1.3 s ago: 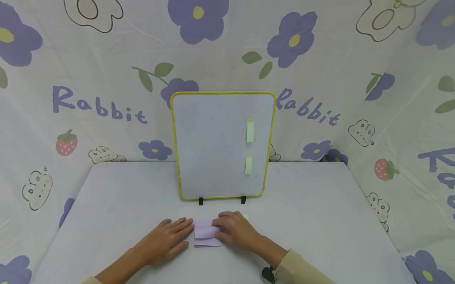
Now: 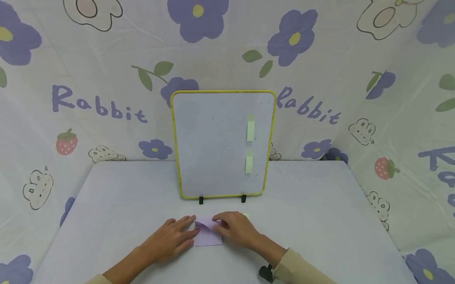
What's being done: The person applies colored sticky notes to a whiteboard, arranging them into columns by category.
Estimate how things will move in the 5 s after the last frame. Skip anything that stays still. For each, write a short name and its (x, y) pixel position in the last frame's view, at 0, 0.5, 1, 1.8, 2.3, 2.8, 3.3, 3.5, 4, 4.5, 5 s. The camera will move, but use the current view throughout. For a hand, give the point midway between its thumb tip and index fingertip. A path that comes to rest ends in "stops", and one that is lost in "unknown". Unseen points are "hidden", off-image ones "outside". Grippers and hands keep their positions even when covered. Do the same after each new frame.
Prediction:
purple square sticky note: (207, 224) (207, 223) (207, 221) (208, 218) (210, 205) (213, 179) (213, 147) (214, 136) (214, 127) stops
right hand: (218, 217) (219, 214) (219, 212) (220, 206) (223, 198) (225, 176) (227, 148) (228, 139) (227, 131) stops

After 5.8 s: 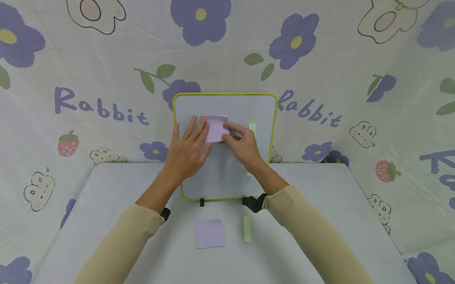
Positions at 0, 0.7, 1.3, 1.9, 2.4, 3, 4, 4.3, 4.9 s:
left hand: (215, 135) (214, 134) (211, 134) (211, 134) (210, 134) (210, 134) (204, 195) (205, 214) (204, 225)

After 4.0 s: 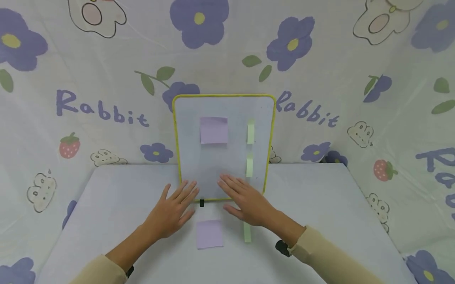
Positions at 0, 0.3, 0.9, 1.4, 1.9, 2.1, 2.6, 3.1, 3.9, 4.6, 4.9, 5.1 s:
purple square sticky note: (209, 234) (209, 234) (209, 234) (209, 234) (209, 233) (209, 233) (209, 232) (209, 231) (207, 226) (206, 227) (211, 222) (212, 210)
left hand: (204, 195) (205, 214) (204, 225) (204, 225) (202, 228) stops
right hand: (226, 190) (223, 214) (222, 224) (223, 227) (223, 224) (222, 224) (221, 222) (221, 221) (221, 217) (219, 216) (222, 205) (224, 196)

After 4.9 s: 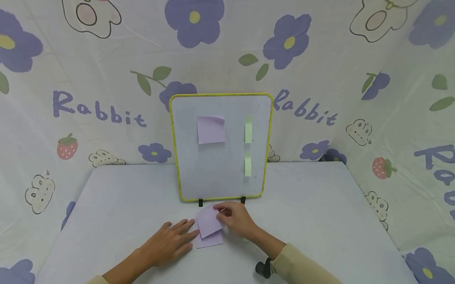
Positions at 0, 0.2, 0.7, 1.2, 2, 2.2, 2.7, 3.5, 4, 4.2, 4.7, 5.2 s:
purple square sticky note: (209, 222) (210, 210) (212, 176) (214, 166) stops
left hand: (203, 229) (203, 230) (203, 230) (203, 229) (204, 228) (206, 224) (214, 172) (213, 168) stops
right hand: (221, 205) (223, 196) (227, 169) (228, 160) (228, 159) (228, 160) (228, 160) (226, 162) (221, 164) (224, 164) (235, 165) (235, 166)

